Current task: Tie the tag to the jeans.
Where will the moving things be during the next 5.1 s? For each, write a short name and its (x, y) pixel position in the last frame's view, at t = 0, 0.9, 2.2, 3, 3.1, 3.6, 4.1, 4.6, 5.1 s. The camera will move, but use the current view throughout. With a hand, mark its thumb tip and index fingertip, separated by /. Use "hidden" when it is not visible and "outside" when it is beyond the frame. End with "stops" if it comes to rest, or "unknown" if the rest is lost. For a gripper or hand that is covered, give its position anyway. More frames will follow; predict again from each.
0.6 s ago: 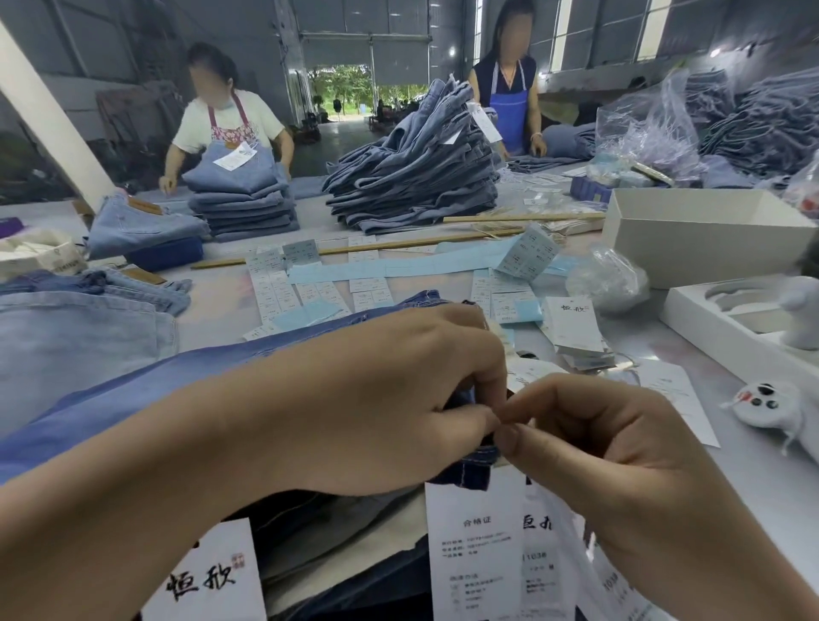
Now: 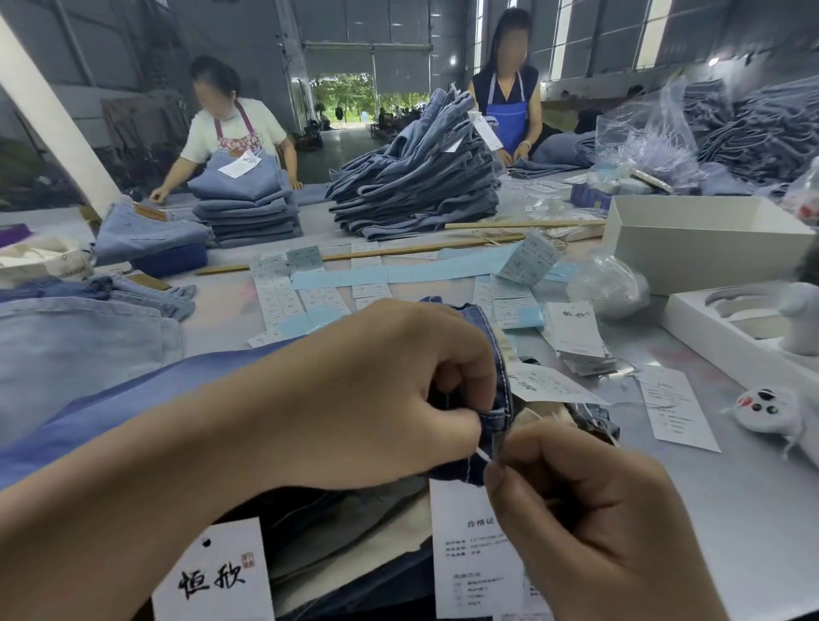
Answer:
white paper hang tag: (548, 384) (533, 377) (529, 497) (532, 503) (549, 512) (542, 541) (534, 572) (497, 558) (469, 537)
white tag string with plastic lock: (484, 455) hidden (584, 437) (549, 352) (540, 361) (495, 384) (490, 404) (484, 385) (481, 387)
dark blue jeans: (218, 382) (193, 377) (210, 414) stops
left hand: (481, 420)/(489, 421) (462, 386)/(489, 392) (535, 353)/(545, 375) (512, 324)/(530, 335) (479, 357)/(478, 389) (482, 370)/(487, 381) (483, 398)/(482, 403) (484, 380)/(481, 384) (464, 395)/(467, 408)
right hand: (492, 484)/(497, 499) (458, 403)/(452, 400) unknown

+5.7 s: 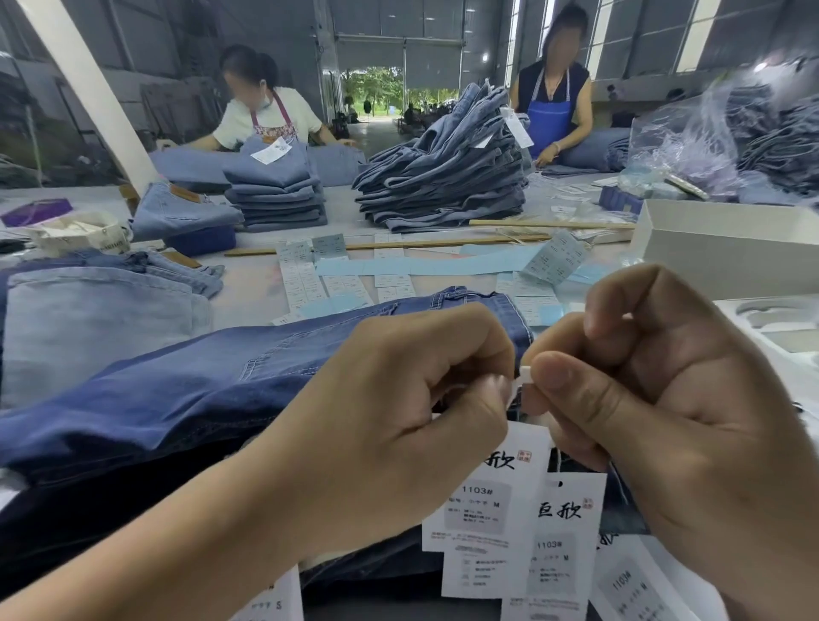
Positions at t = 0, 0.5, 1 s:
left hand: (504, 384)/(505, 412) (506, 385)/(504, 418) (522, 383)/(518, 393)
right hand: (529, 379)/(609, 352) (527, 388)/(620, 363) (562, 400)/(663, 385)

